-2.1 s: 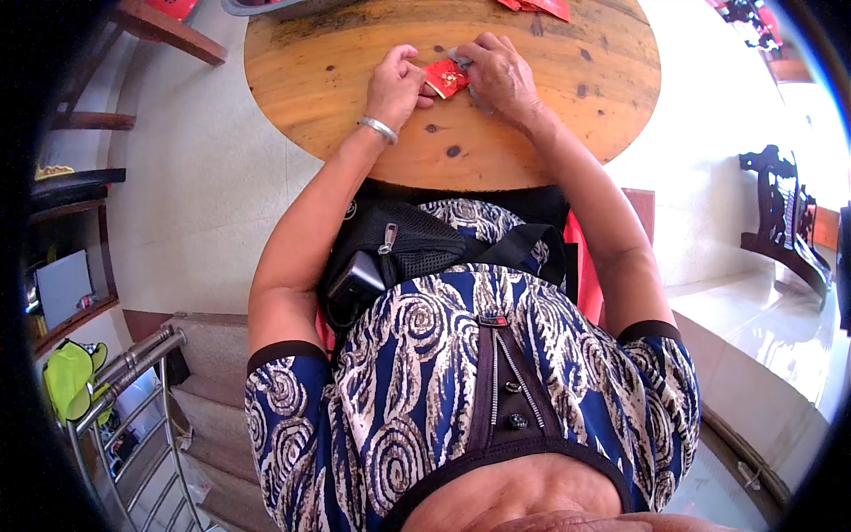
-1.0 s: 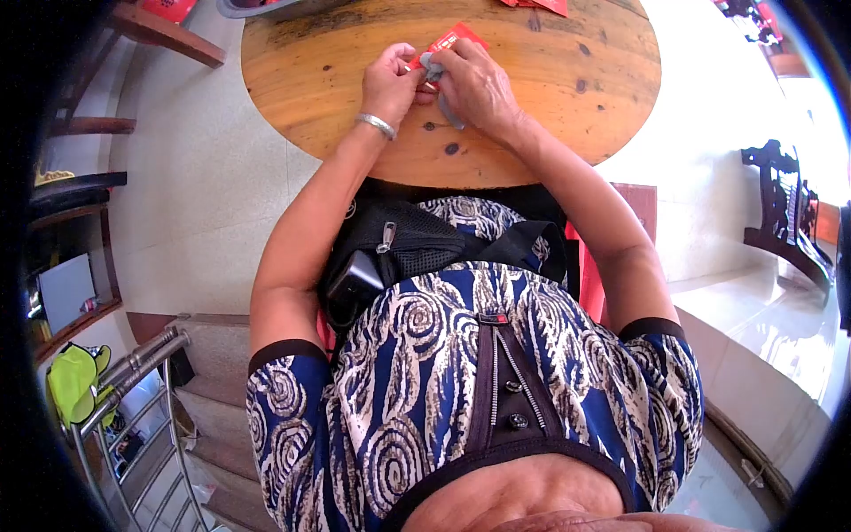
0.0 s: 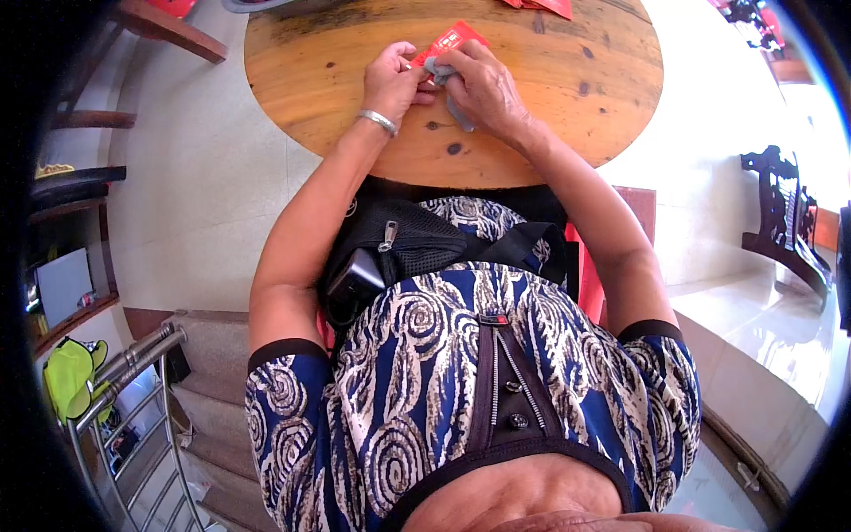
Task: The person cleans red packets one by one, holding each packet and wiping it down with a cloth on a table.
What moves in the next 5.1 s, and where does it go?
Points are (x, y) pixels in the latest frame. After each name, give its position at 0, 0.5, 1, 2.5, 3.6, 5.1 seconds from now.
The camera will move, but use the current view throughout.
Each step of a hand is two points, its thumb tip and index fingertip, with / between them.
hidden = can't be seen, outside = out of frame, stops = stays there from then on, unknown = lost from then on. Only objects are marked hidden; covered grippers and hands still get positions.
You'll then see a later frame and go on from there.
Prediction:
grey cloth: (449, 90) (470, 77) (499, 64) (485, 69) (468, 77) (469, 75)
red packet with gold print: (445, 49) (441, 56) (435, 44) (457, 80) (445, 85) (450, 84)
left hand: (430, 65)/(421, 51) (430, 64)/(419, 51) (414, 58)/(403, 42) (441, 82)/(440, 68) stops
right hand: (450, 76)/(442, 65) (471, 62)/(463, 48) (500, 46)/(498, 36) (487, 57)/(485, 48) (471, 66)/(466, 53) (478, 64)/(470, 51)

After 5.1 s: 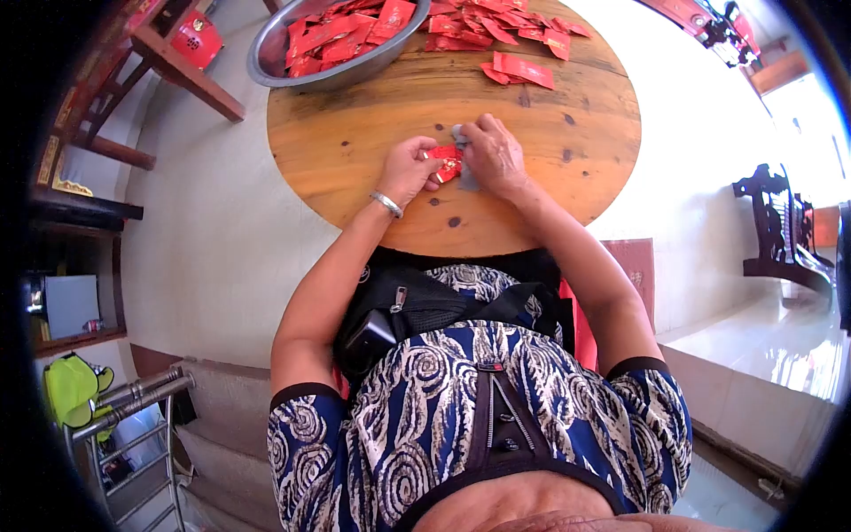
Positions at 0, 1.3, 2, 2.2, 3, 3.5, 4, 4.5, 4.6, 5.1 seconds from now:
grey cloth: (464, 154) (492, 158) (492, 158) (492, 158) (492, 158) (492, 158) (491, 140) (440, 153) (445, 150) (492, 143)
red packet with gold print: (448, 162) (382, 51) hidden hidden hidden hidden hidden hidden hidden hidden
red packet: (524, 69) (524, 69) (524, 69) (524, 69) (502, 70) (441, 128) (440, 135) (461, 142) (457, 148) (453, 146)
left hand: (441, 158)/(438, 147) (410, 131)/(413, 134) (414, 137)/(418, 138) (412, 138)/(420, 139) (415, 131)/(421, 136) (415, 136)/(417, 137) (412, 143)/(414, 144) (433, 154)/(435, 154) (435, 151)/(435, 154) (429, 150)/(424, 151)
right hand: (471, 143)/(464, 132) (410, 33)/(408, 38) (536, 39)/(537, 45) (535, 72)/(547, 60) (505, 87)/(504, 53) (468, 140)/(463, 103) (500, 131)/(497, 112) (445, 149)/(434, 137) (449, 145)/(439, 134) (501, 131)/(490, 118)

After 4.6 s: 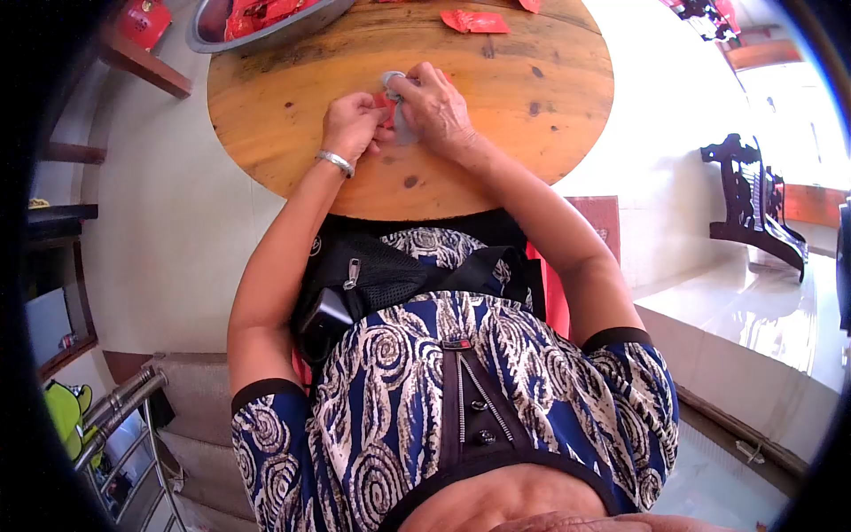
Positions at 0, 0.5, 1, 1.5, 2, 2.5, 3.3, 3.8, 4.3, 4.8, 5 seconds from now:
grey cloth: (399, 104) (453, 94) (384, 116) (416, 105) (454, 91) (380, 101) (442, 88) (383, 105) (410, 90) (447, 77) (458, 83)
red packet: (412, 101) (408, 99) (422, 97) (398, 104) (404, 96) (409, 97) (404, 99) (406, 96) (394, 102) (402, 93) (395, 92)
left hand: (387, 106)/(387, 109) (381, 105)/(375, 106) (382, 107)/(383, 109) (385, 108)/(380, 108) (377, 102)/(371, 105) (379, 105)/(378, 105) (379, 105)/(375, 105) (381, 103)/(378, 102) (381, 106)/(376, 106) (374, 99)/(369, 99) (372, 92)/(369, 93)
right hand: (404, 98)/(392, 87) (462, 82)/(450, 69) (391, 112)/(379, 95) (427, 92)/(415, 80) (464, 80)/(458, 64) (394, 108)/(378, 94) (449, 86)/(438, 71) (397, 107)/(381, 92) (418, 93)/(408, 79) (458, 84)/(454, 59) (423, 106)/(414, 74)

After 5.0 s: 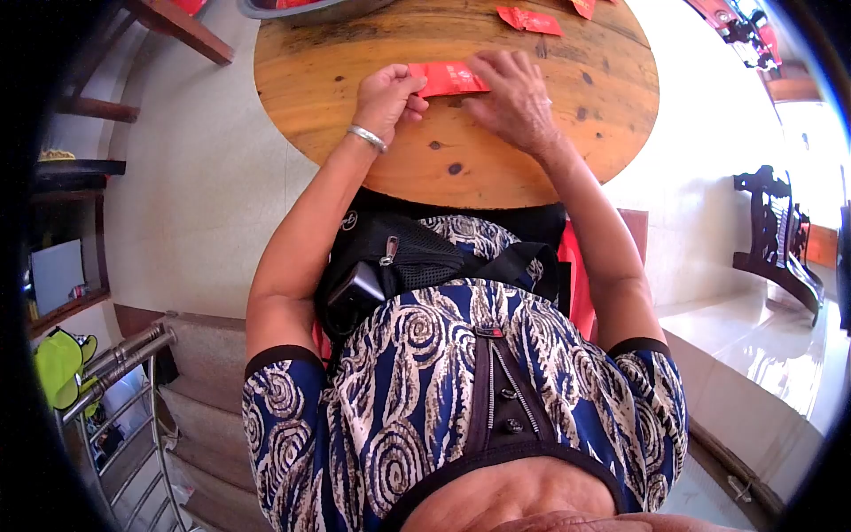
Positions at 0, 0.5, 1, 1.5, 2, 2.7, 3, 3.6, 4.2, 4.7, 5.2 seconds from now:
grey cloth: (513, 78) (544, 99) (507, 87) (510, 83) (449, 96) (508, 90) (456, 94) (476, 93) (485, 85) (449, 87) (479, 93)
red packet: (449, 78) (462, 69) (449, 78) (452, 90) (437, 101) (458, 93) (435, 95) (447, 93) (450, 92) (436, 94) (449, 92)
left hand: (426, 75)/(422, 76) (417, 56)/(413, 57) (427, 73)/(427, 74) (423, 85)/(419, 84) (435, 91)/(434, 92) (434, 90)/(428, 90) stops
right hand: (476, 96)/(471, 64) (478, 81)/(474, 62) (502, 67)/(504, 51) (515, 73)/(510, 52) (454, 91)/(447, 76) (516, 76)/(511, 64) (462, 88)/(456, 63) (480, 87)/(474, 70) (492, 79)/(484, 58) (459, 91)/(447, 76) (483, 89)/(478, 71)

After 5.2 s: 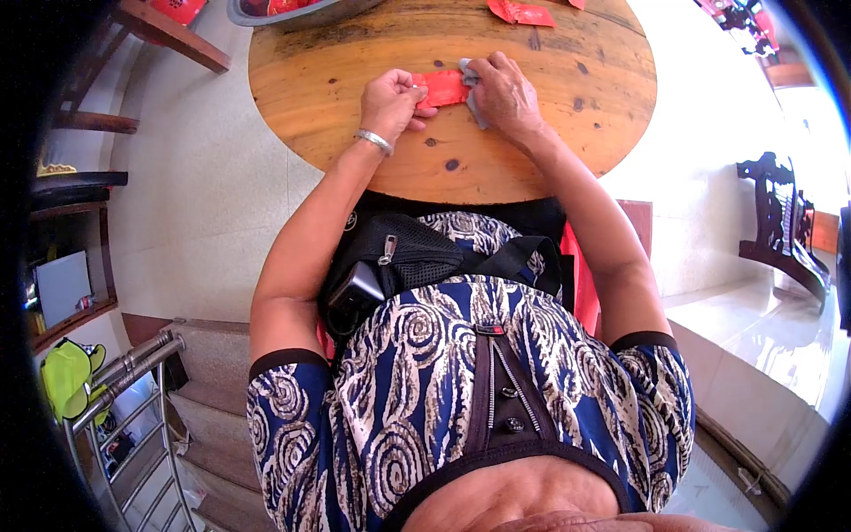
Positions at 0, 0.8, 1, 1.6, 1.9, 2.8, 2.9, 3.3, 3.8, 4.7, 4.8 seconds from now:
grey cloth: (472, 88) (434, 95) (439, 90) (468, 92) (482, 91) (443, 86) (448, 90) (468, 88) (503, 78) (543, 76) (543, 76)
red packet: (443, 89) (429, 95) (427, 94) (440, 88) (447, 88) (429, 91) (432, 90) (440, 88) (453, 85) (461, 65) (460, 68)
left hand: (426, 84)/(420, 85) (423, 84)/(421, 84) (425, 85)/(423, 85) (425, 87)/(421, 87) (425, 85)/(420, 84) (424, 84)/(420, 84) (425, 85)/(420, 84) (425, 84)/(420, 84) (423, 83)/(418, 83) (444, 80)/(443, 63) (450, 88)/(455, 74)
right hand: (477, 84)/(471, 66) (442, 90)/(428, 74) (446, 88)/(434, 72) (473, 82)/(467, 69) (489, 82)/(484, 69) (453, 86)/(440, 68) (457, 83)/(448, 66) (473, 82)/(468, 66) (509, 73)/(505, 59) (468, 72)/(467, 69) (468, 75)/(467, 73)

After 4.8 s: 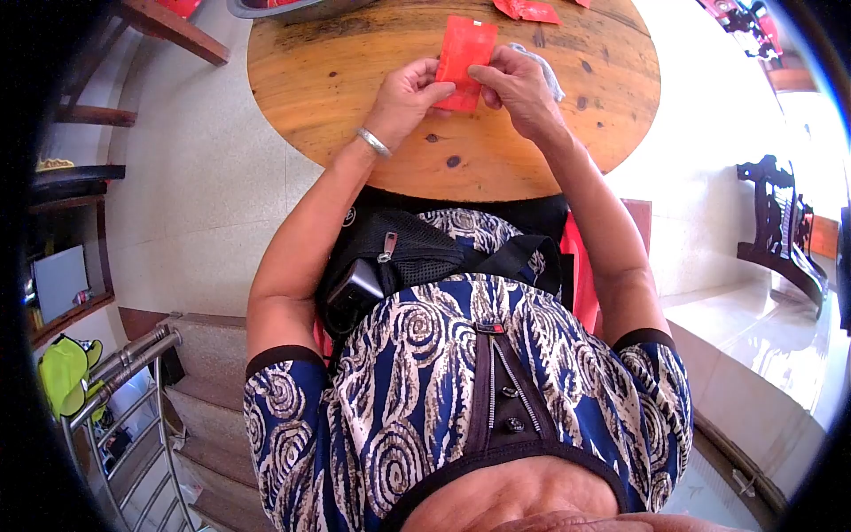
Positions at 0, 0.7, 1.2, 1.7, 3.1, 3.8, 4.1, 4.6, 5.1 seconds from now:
grey cloth: (548, 74) (519, 73) (440, 91) (477, 79) (483, 66) (440, 75) (464, 66) (498, 77) (454, 82)
red packet: (464, 64) (447, 82) (433, 98) (448, 86) (448, 81) (432, 91) (442, 85) (448, 81) (441, 79)
left hand: (453, 84)/(459, 70) (433, 84)/(431, 70) (434, 86)/(432, 83) (433, 87)/(429, 79) stops
right hand: (472, 71)/(471, 68) (525, 64)/(521, 46) (442, 87)/(430, 71) (485, 70)/(473, 57) (490, 71)/(482, 56) (450, 80)/(437, 65) (471, 69)/(458, 52) (503, 68)/(494, 50) (465, 91)/(456, 79)

